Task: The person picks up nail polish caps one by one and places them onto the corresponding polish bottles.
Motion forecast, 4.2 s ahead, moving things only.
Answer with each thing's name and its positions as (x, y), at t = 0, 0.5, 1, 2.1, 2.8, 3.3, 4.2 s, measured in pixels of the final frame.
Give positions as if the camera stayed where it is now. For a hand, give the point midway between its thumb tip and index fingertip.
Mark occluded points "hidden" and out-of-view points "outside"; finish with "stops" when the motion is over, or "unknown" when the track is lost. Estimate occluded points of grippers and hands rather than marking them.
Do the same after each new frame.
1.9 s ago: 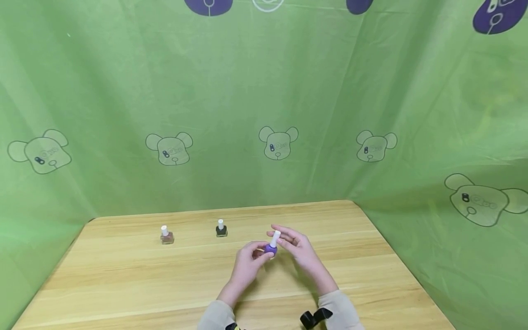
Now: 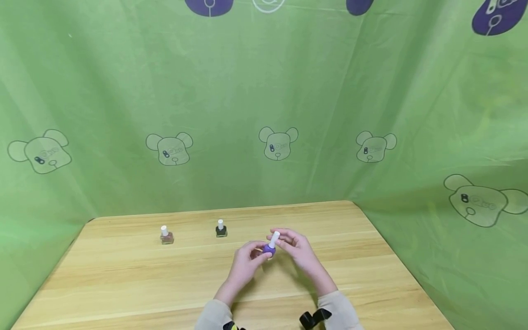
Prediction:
purple nail polish bottle: (269, 250) (272, 251) (271, 251) (270, 251) (270, 251) (271, 249) (271, 232)
white nail polish cap: (275, 238) (278, 239) (277, 239) (277, 239) (276, 239) (277, 238) (274, 224)
left hand: (284, 248) (286, 250) (286, 249) (285, 249) (285, 249) (286, 247) (285, 231)
right hand: (286, 234) (289, 237) (289, 232) (288, 237) (287, 238) (290, 234) (324, 220)

